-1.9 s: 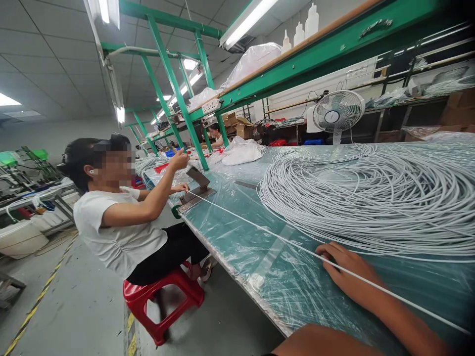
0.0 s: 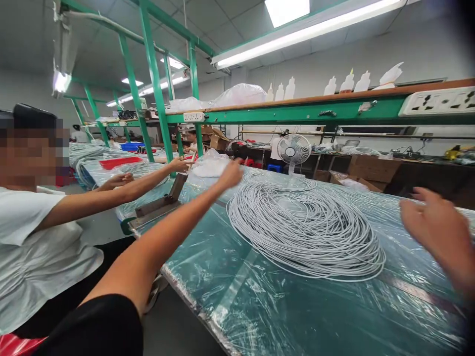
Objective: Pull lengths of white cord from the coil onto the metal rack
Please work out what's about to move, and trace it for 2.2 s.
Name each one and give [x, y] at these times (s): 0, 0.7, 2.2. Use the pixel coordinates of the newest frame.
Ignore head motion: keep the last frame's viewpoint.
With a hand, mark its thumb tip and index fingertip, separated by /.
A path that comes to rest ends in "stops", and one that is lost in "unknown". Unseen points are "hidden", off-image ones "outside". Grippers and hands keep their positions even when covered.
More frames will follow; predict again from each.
left hand: [253, 187]/[255, 179] [152, 311]/[169, 289] outside
right hand: [400, 198]/[408, 193] [292, 295]/[289, 292] [300, 285]/[300, 297]

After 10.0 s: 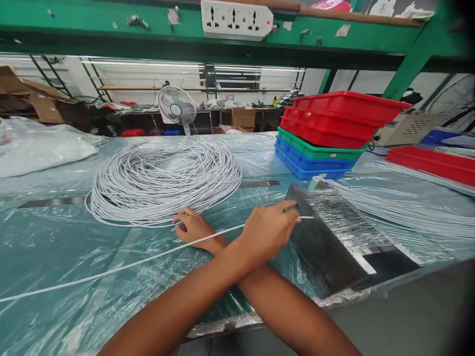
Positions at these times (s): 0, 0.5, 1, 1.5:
length of white cord: [152, 258] [148, 263] [150, 247] [156, 248]
left hand: [292, 220]/[291, 218] [298, 223]/[296, 223] [296, 225]/[297, 228] [292, 225]/[294, 226]

